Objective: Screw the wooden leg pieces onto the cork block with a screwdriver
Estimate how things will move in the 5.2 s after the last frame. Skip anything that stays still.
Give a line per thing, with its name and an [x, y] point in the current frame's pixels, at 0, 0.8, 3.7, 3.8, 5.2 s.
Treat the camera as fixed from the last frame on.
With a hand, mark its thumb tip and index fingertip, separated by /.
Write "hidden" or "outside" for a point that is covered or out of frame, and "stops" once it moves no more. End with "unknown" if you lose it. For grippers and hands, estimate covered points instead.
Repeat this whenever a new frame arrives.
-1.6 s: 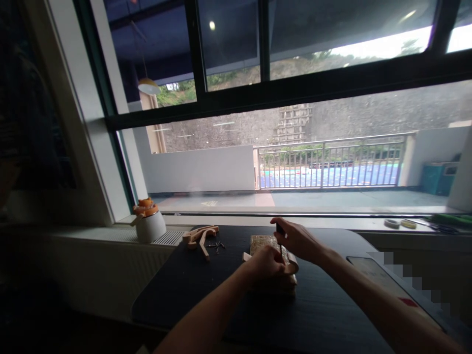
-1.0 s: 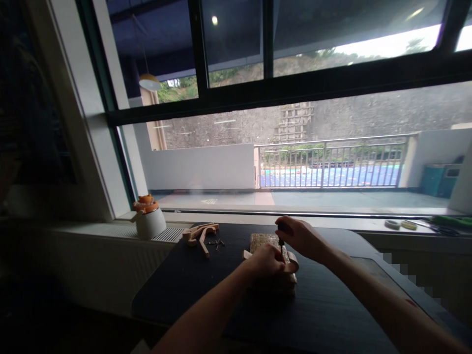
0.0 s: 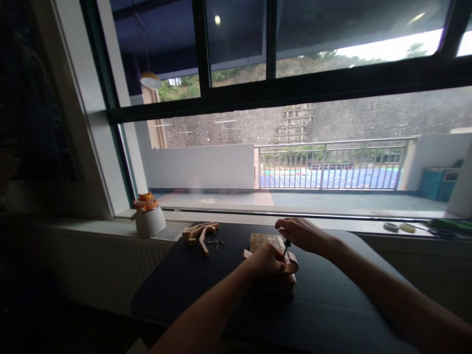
right hand: [283, 229]/[276, 232] [286, 243]/[284, 243] [286, 247]/[279, 239] [286, 247]/[278, 240] [282, 239]/[285, 240]

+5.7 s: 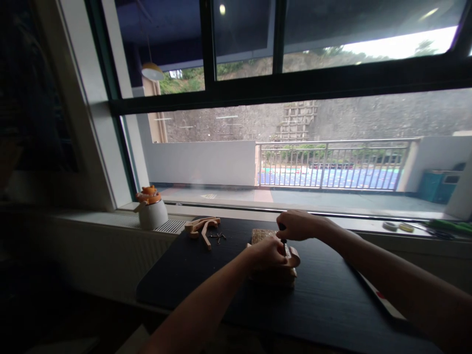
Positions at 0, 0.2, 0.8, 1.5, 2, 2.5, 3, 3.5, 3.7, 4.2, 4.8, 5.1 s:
left hand: [287, 263]/[284, 264] [282, 265]/[280, 264] [280, 266]/[280, 266] [279, 265]/[279, 267] [275, 243]/[283, 240] [283, 261]/[284, 243] [283, 260]/[282, 260] stops
right hand: [277, 235]/[284, 233] [280, 234]/[287, 234] [284, 234]/[288, 235] [282, 234]/[289, 237] [282, 234]/[288, 236] [283, 233]/[289, 237] [282, 233]/[287, 234] [279, 229]/[285, 232] [280, 229]/[278, 228] [280, 224]/[277, 225] [280, 224]/[278, 222] [279, 226]/[271, 218]

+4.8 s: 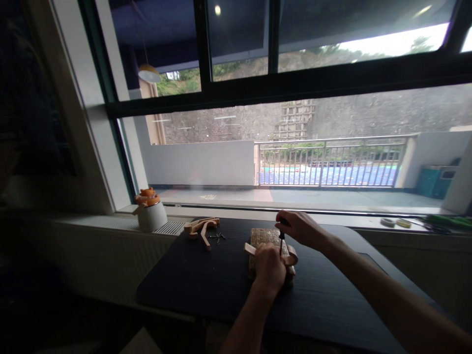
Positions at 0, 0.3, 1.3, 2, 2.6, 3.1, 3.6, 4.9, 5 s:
black-handled screwdriver: [282, 235] [279, 236] [281, 235] [283, 236] [282, 237] [281, 236] [279, 236] [301, 228] [300, 233]
left hand: [281, 257]/[281, 256] [281, 257]/[280, 256] [281, 256]/[281, 256] [281, 256]/[281, 256] [282, 258]/[281, 257] [281, 258]/[281, 258] [282, 259]/[281, 259] [257, 256]/[250, 234] [258, 258]/[243, 234]
right hand: [278, 224]/[276, 222] [276, 225]/[269, 217] [280, 222]/[276, 218] [279, 223]/[277, 221] [279, 229]/[272, 217] [280, 229]/[273, 219] [278, 227]/[272, 218] [304, 220]/[306, 213] [306, 225]/[309, 220]

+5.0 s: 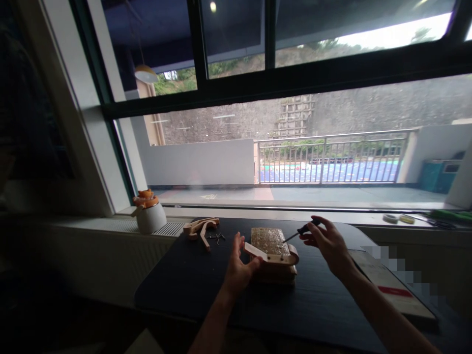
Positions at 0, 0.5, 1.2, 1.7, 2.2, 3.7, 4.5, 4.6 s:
black-handled screwdriver: [299, 232] [295, 242] [297, 226] [289, 209] [286, 215] [280, 222] [273, 222] [272, 221]
left hand: [257, 259]/[242, 234] [266, 277]/[258, 247] [280, 283]/[273, 242] [271, 246]/[268, 236] [273, 242]/[276, 244] stops
right hand: [306, 224]/[308, 218] [303, 239]/[305, 237] [303, 219]/[306, 210] [290, 201]/[293, 192] [287, 210]/[291, 199] [281, 217]/[281, 204] [275, 218]/[267, 207] [275, 217]/[266, 207]

